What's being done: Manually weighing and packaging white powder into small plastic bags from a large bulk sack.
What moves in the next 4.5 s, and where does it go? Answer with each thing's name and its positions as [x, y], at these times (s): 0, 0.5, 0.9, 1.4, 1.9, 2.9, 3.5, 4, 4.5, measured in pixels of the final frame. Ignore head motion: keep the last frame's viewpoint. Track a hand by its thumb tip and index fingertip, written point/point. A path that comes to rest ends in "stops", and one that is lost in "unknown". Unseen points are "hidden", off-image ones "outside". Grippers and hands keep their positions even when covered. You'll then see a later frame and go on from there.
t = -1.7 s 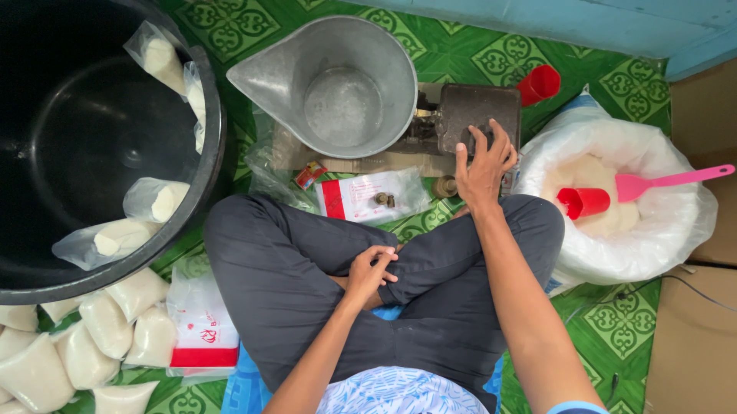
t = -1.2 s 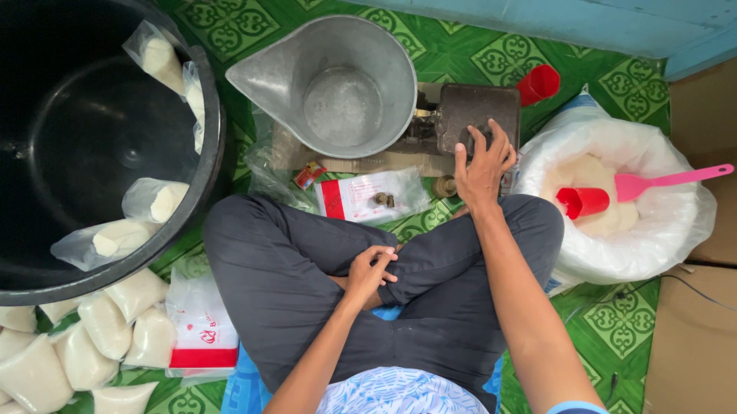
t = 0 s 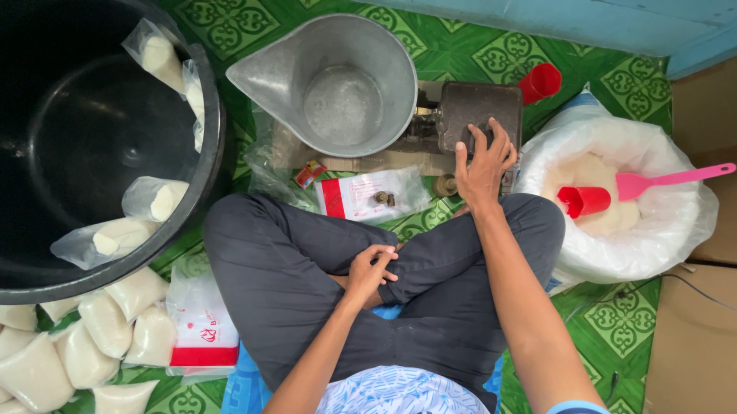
left hand: [390, 253]/[393, 253] [391, 253]/[394, 253] [390, 253]/[393, 253] [392, 251]/[396, 251] [411, 184]/[416, 179] [425, 141]/[416, 123] [420, 143]/[417, 122] [418, 143]/[415, 122] [414, 150]/[413, 129]
right hand: [463, 141]/[470, 127] [462, 141]/[470, 127] [462, 140]/[470, 127] [461, 140]/[470, 125] [488, 124]/[505, 106] [525, 117]/[538, 106] [528, 119]/[531, 107] stops

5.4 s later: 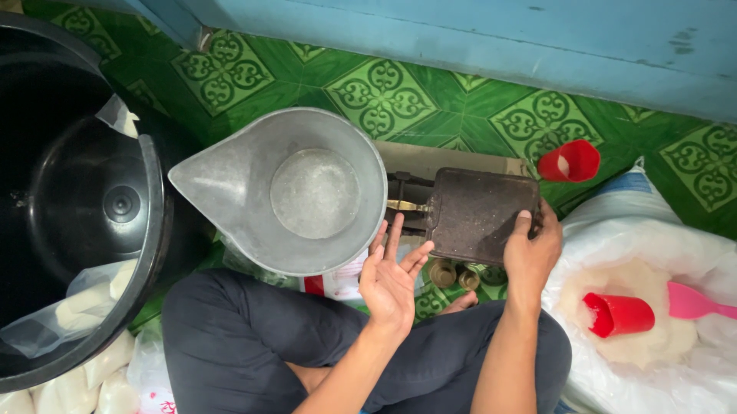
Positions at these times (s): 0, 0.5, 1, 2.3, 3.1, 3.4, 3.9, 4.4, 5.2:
left hand: [379, 251]/[384, 221] [376, 246]/[382, 219] [377, 245]/[383, 217] [379, 241]/[383, 216] [379, 236]/[391, 211] [375, 234]/[388, 210] stops

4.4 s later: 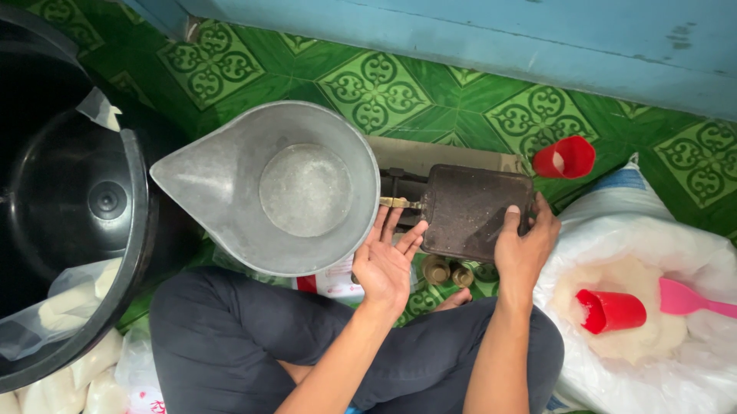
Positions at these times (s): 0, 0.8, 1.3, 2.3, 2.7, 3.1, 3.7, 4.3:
left hand: [365, 233]/[384, 206] [366, 233]/[384, 205] [368, 231]/[384, 206] [365, 233]/[383, 206] [366, 234]/[382, 206] [367, 232]/[382, 206] [374, 352]/[384, 327] [338, 363]/[349, 348]
right hand: [511, 208]/[538, 194] [511, 208]/[539, 194] [510, 208]/[538, 193] [511, 207]/[538, 192] [511, 208]/[539, 193] [511, 207]/[539, 191] [516, 211]/[553, 189] [496, 261]/[514, 238]

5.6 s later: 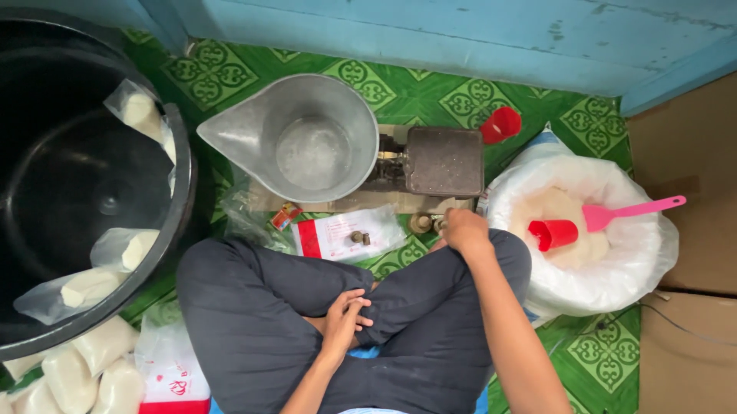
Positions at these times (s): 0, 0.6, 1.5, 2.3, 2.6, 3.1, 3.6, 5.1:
larger brass weight: [357, 237] [357, 237] [357, 237] [357, 237] [350, 231] [368, 256] [418, 212] [447, 150]
smaller brass weight: [366, 239] [366, 239] [366, 239] [366, 239] [370, 244] [379, 255] hidden [459, 152]
left hand: [356, 302]/[362, 293] [356, 300]/[363, 292] [354, 299]/[361, 291] [356, 298]/[364, 290] [356, 300]/[362, 290] [368, 280]/[349, 250] [429, 222]/[426, 199] [451, 159]/[446, 146]
right hand: [447, 233]/[453, 225] [444, 224]/[447, 223] [436, 224]/[445, 219] [365, 247]/[358, 218] [353, 240]/[347, 229] [373, 268]/[366, 249] [449, 227]/[445, 199] [462, 155]/[467, 126]

